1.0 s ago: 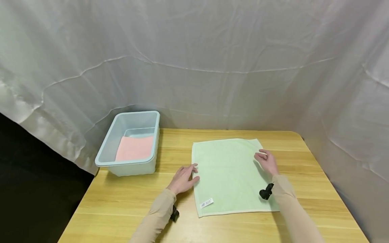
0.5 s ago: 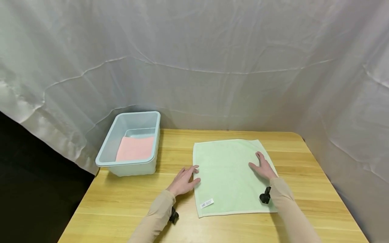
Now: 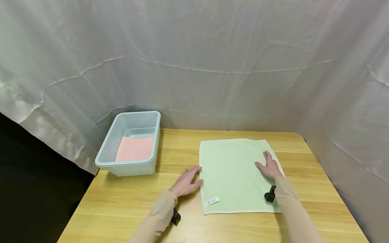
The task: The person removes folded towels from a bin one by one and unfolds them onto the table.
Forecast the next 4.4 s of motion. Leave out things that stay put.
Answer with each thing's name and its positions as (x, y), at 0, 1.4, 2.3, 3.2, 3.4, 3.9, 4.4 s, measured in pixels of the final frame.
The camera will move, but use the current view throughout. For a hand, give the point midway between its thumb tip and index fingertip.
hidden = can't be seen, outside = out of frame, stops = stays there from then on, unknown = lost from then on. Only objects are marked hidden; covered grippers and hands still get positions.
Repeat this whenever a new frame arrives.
light green towel: (238, 175) (242, 177) (260, 169) (269, 166) (273, 164) (278, 163) (279, 164)
left hand: (204, 174) (211, 182) (230, 172) (237, 173) unknown
right hand: (262, 156) (268, 170) (288, 162) (303, 169) (308, 167) (314, 166) (316, 167)

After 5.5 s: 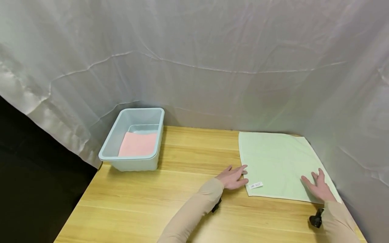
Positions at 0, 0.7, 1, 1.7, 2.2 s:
left hand: (249, 172) (239, 166) (227, 155) (199, 138) (172, 127)
right hand: (314, 171) (310, 166) (305, 163) (288, 155) (280, 151)

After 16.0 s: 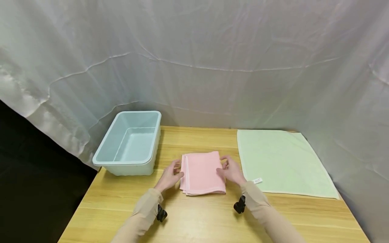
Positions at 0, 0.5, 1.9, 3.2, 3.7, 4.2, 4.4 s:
left hand: (183, 167) (184, 164) (189, 161) (188, 162) (180, 162) (169, 160) (167, 158)
right hand: (218, 166) (212, 171) (197, 165) (195, 166) (201, 161) (228, 155) (237, 158)

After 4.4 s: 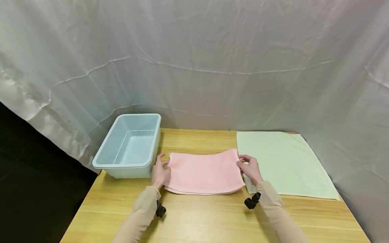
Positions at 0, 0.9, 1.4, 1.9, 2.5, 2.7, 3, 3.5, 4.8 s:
left hand: (167, 160) (179, 163) (188, 171) (183, 165) (190, 167) (189, 167) (188, 162) (189, 155) (189, 155)
right hand: (237, 160) (235, 164) (227, 169) (226, 174) (220, 167) (221, 169) (220, 173) stops

